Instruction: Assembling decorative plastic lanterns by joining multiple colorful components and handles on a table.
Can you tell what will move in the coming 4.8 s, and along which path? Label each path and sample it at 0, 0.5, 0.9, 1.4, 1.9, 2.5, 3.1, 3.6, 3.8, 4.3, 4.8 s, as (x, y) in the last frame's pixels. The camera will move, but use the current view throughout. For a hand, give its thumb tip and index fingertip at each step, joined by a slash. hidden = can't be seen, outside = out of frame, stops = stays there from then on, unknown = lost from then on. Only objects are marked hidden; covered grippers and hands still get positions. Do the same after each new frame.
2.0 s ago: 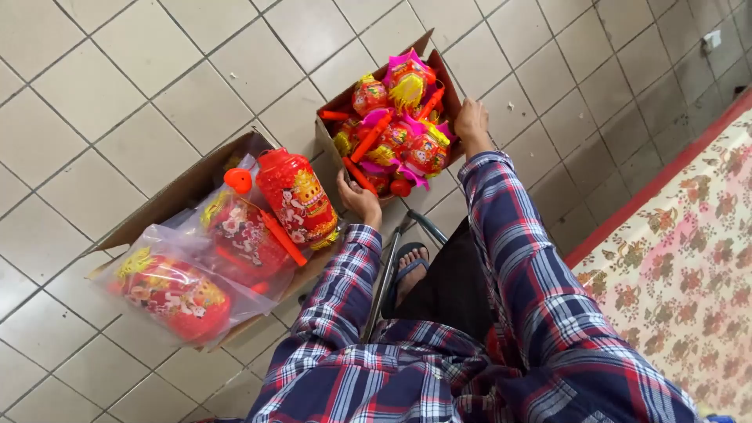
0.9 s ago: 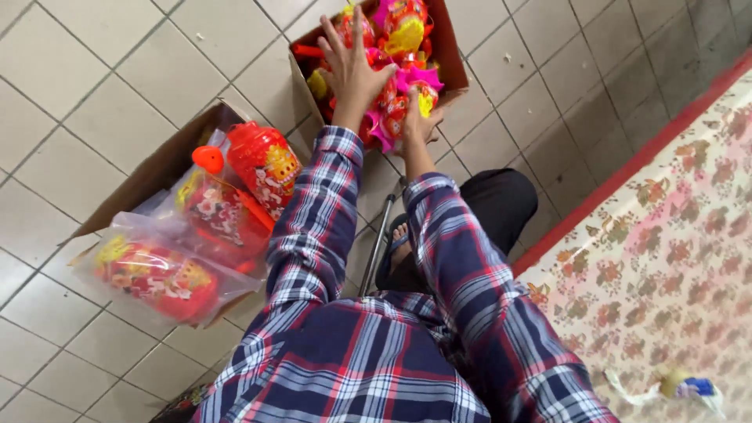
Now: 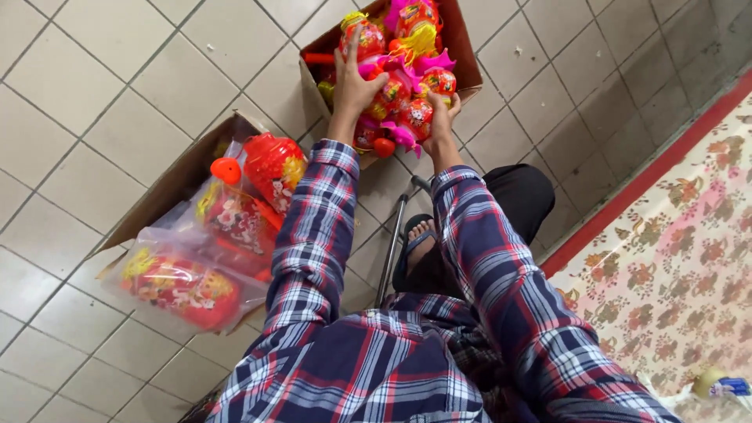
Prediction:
bunch of red and pink lanterns: (394, 85) (391, 78) (393, 70) (409, 14) outside outside outside outside hidden hidden hidden
red lantern with pink top: hidden hidden hidden hidden hidden outside (738, 298) outside outside outside outside
red lantern with pink top: (392, 89) (389, 83) (382, 80) hidden hidden outside outside outside stops
orange-red lantern handle tube: hidden hidden hidden hidden hidden hidden hidden hidden (700, 134) (714, 116) (723, 106)
left hand: (386, 73)/(356, 25) (378, 67)/(342, 26) (374, 49)/(331, 2) outside unknown
right hand: (429, 89)/(453, 92) (432, 83)/(444, 86) (435, 67)/(444, 78) (488, 5)/outside outside outside outside outside outside outside outside

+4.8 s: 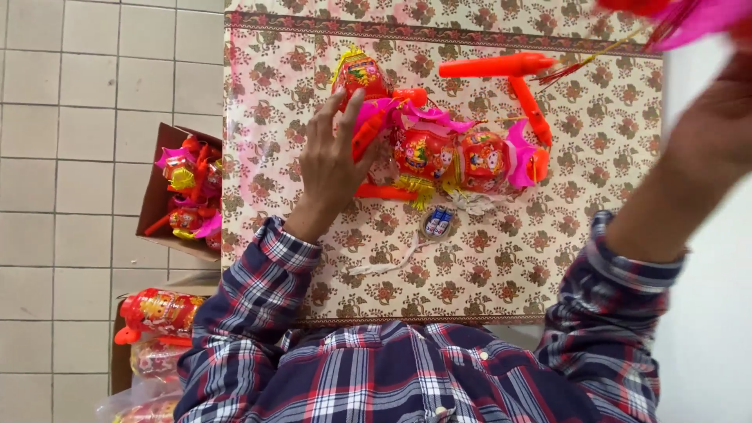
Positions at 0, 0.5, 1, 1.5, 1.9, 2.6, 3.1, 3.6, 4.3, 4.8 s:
red lantern with pink top: (681, 14) (556, 70) (557, 75) (540, 91) stops
orange-red lantern handle tube: (368, 132) (366, 126) (381, 130) (411, 167) (419, 176) (450, 167) (449, 148) (452, 141) (441, 128) (452, 139)
orange-red handle cap: hidden hidden hidden (436, 167) (442, 178) (483, 171) (487, 153) (488, 145) (485, 136) (496, 147)
left hand: (379, 134)/(359, 96) (372, 128)/(360, 112) (381, 142)/(370, 117) (411, 168)/(408, 154) (409, 175)/(423, 171) (454, 177)/(446, 153) (461, 159)/(456, 134) (467, 154)/(444, 127) (440, 166)/(452, 118) (448, 135)/(479, 121)
right hand: outside (589, 57)/(608, 58) (594, 68)/(585, 67) (514, 136)/(509, 133) (429, 187)/(438, 159) (456, 183)/(471, 165) (458, 162)/(483, 159) (459, 165)/(480, 144) (467, 144)/(481, 126) (437, 220)/(446, 211)

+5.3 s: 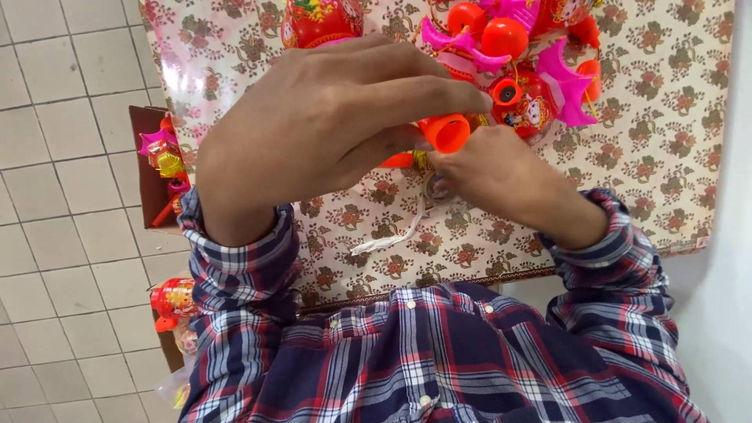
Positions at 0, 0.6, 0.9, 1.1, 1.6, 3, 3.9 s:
orange-red lantern handle tube: (444, 132) (465, 133) (464, 119) (468, 119) (463, 129) (433, 138) (470, 144)
blue and white battery: (473, 172) (541, 141) (518, 146) (519, 146) (480, 139) hidden hidden
blue and white battery: (459, 187) (459, 187) (459, 187) (459, 187) (459, 187) hidden (502, 146)
left hand: (435, 113)/(476, 102) (453, 141)/(496, 95) (464, 125)/(505, 81) (464, 126)/(505, 82) (460, 132)/(491, 101) (431, 135)/(444, 128) (463, 161)/(489, 125)
right hand: (445, 170)/(448, 165) (535, 164)/(601, 160) (500, 173)/(562, 170) (487, 162)/(558, 161) (477, 143)/(484, 145) (457, 174)/(429, 167) (498, 152)/(518, 145)

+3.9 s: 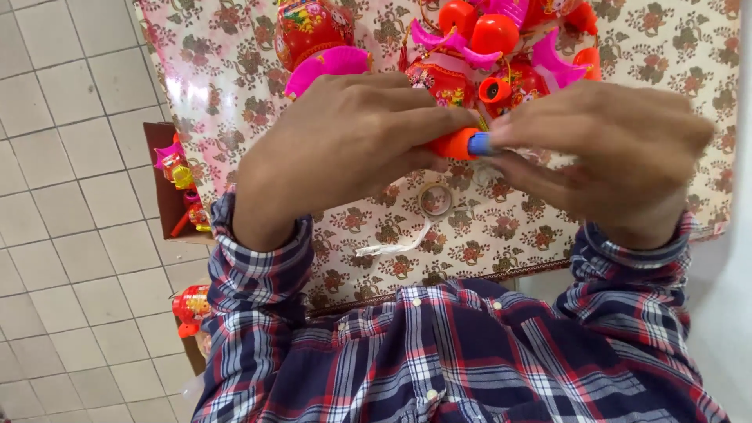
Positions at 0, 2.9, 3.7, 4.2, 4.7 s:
red lantern with pink top: (441, 82) hidden (432, 157) (459, 170) (488, 118)
red lantern with pink top: (524, 85) (610, 140) (593, 130) stops
orange-red lantern handle tube: (454, 143) (373, 69) (449, 100) (459, 91) (434, 104)
orange-red handle cap: (493, 90) hidden (441, 139) (513, 104) (504, 88)
blue and white battery: (484, 143) hidden (471, 85) (473, 91) (476, 100)
left hand: (448, 160)/(471, 123) (423, 56)/(430, 33) (419, 109)/outside (461, 118)/(466, 111) (446, 119)/(450, 79)
right hand: (483, 150)/(500, 142) (587, 31)/(600, 30) (432, 166)/(443, 142) (509, 145)/(513, 85) (489, 113)/(506, 86)

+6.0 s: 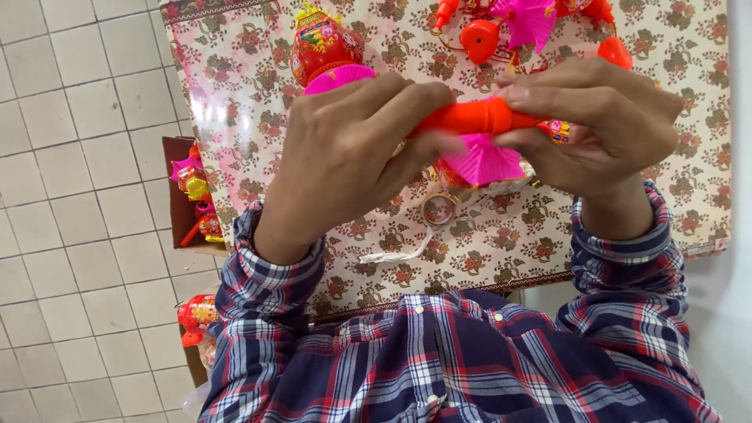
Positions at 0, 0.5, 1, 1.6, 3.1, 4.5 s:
red lantern with pink top: (476, 165) (475, 148) hidden hidden (402, 131) (528, 44)
orange-red lantern handle tube: (456, 119) (448, 134) (438, 118) (419, 114) (352, 43) (364, 30)
orange-red handle cap: (510, 115) (493, 134) (499, 112) (511, 119) outside hidden
left hand: (465, 145)/(444, 102) (435, 130)/(417, 128) (434, 131)/(439, 98) (424, 134)/(391, 104) (338, 53)/(376, 1) (354, 42)/(360, 17)
right hand: (501, 141)/(517, 101) (480, 160)/(493, 125) (466, 143)/(493, 104) (488, 146)/(527, 106) (486, 137)/outside outside

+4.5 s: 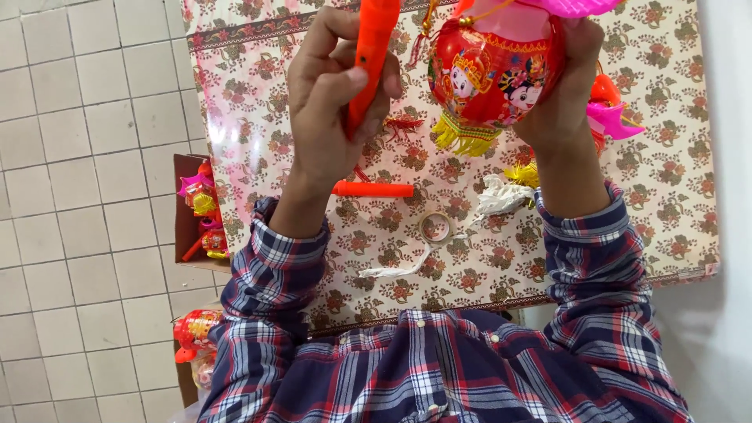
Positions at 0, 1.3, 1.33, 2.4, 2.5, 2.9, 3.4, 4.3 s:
red lantern with pink top: (493, 68) (464, 170) (463, 174) (435, 188) stops
orange-red lantern handle tube: (370, 59) (403, 133) (406, 136) (412, 161) (415, 151) (426, 123) (417, 124) (424, 124)
orange-red handle cap: hidden (447, 128) (450, 131) (434, 160) (438, 150) (470, 122) (453, 122) (455, 127)
left hand: (361, 69)/(367, 49) (409, 152)/(404, 121) (408, 152)/(406, 123) (408, 165)/(396, 152) (417, 173)/(399, 137) (436, 115)/(418, 99) (436, 128)/(410, 106) (433, 145)/(426, 102)
right hand: (580, 20)/outside (456, 163)/(460, 96) (458, 162)/(459, 100) (418, 171)/(432, 152) (424, 150)/(437, 145) (434, 141)/(445, 108) (431, 139)/(459, 111) (431, 138)/(447, 118)

